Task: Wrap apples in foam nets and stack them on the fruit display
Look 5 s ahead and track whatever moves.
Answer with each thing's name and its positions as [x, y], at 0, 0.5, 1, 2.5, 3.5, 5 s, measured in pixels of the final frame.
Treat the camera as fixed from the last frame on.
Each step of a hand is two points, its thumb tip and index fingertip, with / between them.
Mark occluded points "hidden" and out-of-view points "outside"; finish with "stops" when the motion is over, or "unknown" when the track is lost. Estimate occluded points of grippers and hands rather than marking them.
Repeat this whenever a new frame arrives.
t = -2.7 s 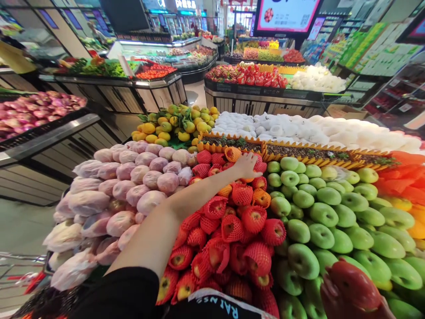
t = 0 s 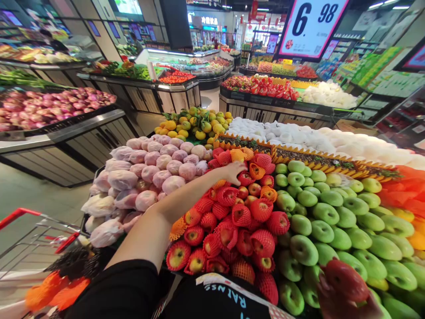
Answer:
red apple: [345, 280] [330, 277] hidden [249, 278] [244, 285] [246, 291]
orange foam net: [177, 229] [177, 229] [177, 229] [244, 270] [236, 293] [243, 298]
left hand: [236, 185]/[246, 171] [211, 220]/[222, 194] [202, 210]/[205, 197] [228, 270]/[234, 262] unknown
right hand: [356, 291]/[336, 267] [344, 279]/[323, 265] unknown

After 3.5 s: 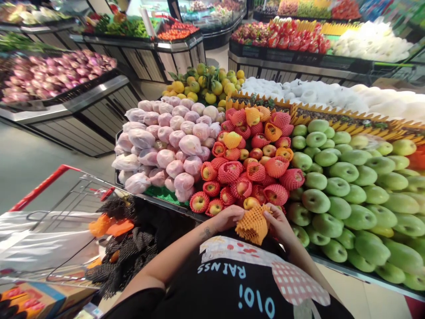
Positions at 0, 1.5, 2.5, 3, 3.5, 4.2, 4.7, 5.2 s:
red apple: [260, 220] [262, 223] [256, 222] [255, 222] [268, 215] hidden hidden [244, 149]
orange foam net: [253, 224] [256, 227] [250, 225] [249, 225] [259, 217] hidden hidden [239, 145]
red-yellow apple: [256, 154] [256, 154] [256, 154] [256, 154] [256, 154] [256, 154] [243, 143] [235, 134]
right hand: [262, 212]/[261, 214] [265, 206]/[262, 208] [250, 236]/[255, 208] [252, 240]/[254, 206] [270, 219]/[263, 203] unknown

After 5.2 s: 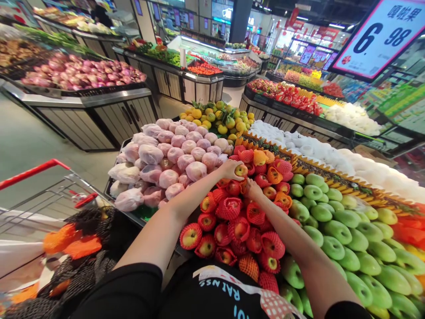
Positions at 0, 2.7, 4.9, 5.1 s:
left hand: [243, 179]/[244, 167] [56, 274]/[49, 276] [53, 274]/[52, 271] [19, 269]/[14, 269]

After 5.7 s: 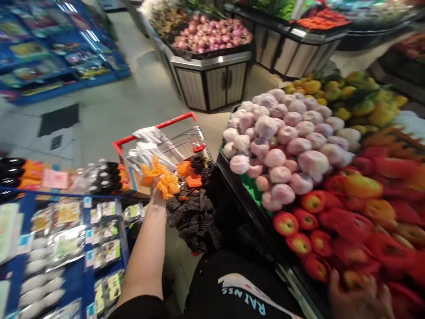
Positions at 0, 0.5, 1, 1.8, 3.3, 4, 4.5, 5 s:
bunch of orange foam nets: [159, 177] [212, 190] [318, 194] [388, 239] stops
orange foam net: hidden hidden hidden hidden hidden hidden [388, 249] [382, 272]
left hand: [167, 171]/[169, 171] [231, 197]/[224, 185] [338, 214]/[329, 195] [383, 218]/[387, 185] [252, 236]/[250, 232] [217, 204]/[217, 206] [378, 255]/[392, 247] [365, 263]/[371, 264]
right hand: [332, 268]/[371, 272] [343, 292]/[384, 296] [346, 297]/[392, 299] outside outside outside outside outside

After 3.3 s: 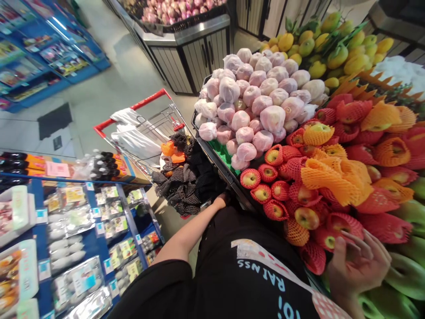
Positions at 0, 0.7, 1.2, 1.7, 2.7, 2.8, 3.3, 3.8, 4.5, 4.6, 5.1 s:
red-yellow apple: [306, 217] [306, 217] [306, 217] [306, 217] [306, 217] [306, 217] [306, 217] [306, 217] [299, 221] [299, 222] [305, 235]
orange foam net: hidden hidden [318, 176] [308, 194] [303, 241] [300, 241] [303, 233] [306, 237] [301, 222] [301, 222] [306, 237]
left hand: [233, 199]/[232, 196] [190, 168]/[191, 170] [313, 184]/[322, 174] [299, 191]/[303, 190] [315, 243]/[304, 236] [314, 248]/[306, 239] [314, 236]/[301, 229] [305, 214]/[299, 209] [304, 212]/[297, 210] [306, 213]/[297, 211] [312, 220]/[304, 221]
right hand: [331, 238]/[366, 234] [352, 256]/[389, 260] [325, 258]/[328, 250] [319, 241]/[323, 233] [305, 249]/[316, 243] [302, 249]/[315, 243] [318, 241]/[316, 238] unknown

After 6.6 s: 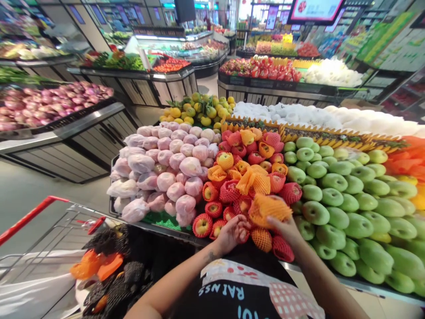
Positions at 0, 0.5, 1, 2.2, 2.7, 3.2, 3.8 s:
red-yellow apple: [268, 211] [255, 177] [246, 155] stops
bunch of orange foam nets: [254, 180] [254, 180] [253, 181] [262, 203] stops
orange foam net: [268, 211] [255, 177] [246, 155] stops
orange foam net: hidden hidden hidden [218, 199] [228, 199] [240, 213] [252, 224]
yellowish apple: [266, 166] hidden hidden [267, 165] [287, 155] [273, 196] [255, 250]
left hand: [239, 217]/[244, 220] [234, 215]/[242, 217] [241, 213]/[250, 216] [220, 206]/[217, 201] [222, 209]/[223, 205] [245, 225]/[241, 223] [248, 233]/[249, 234]

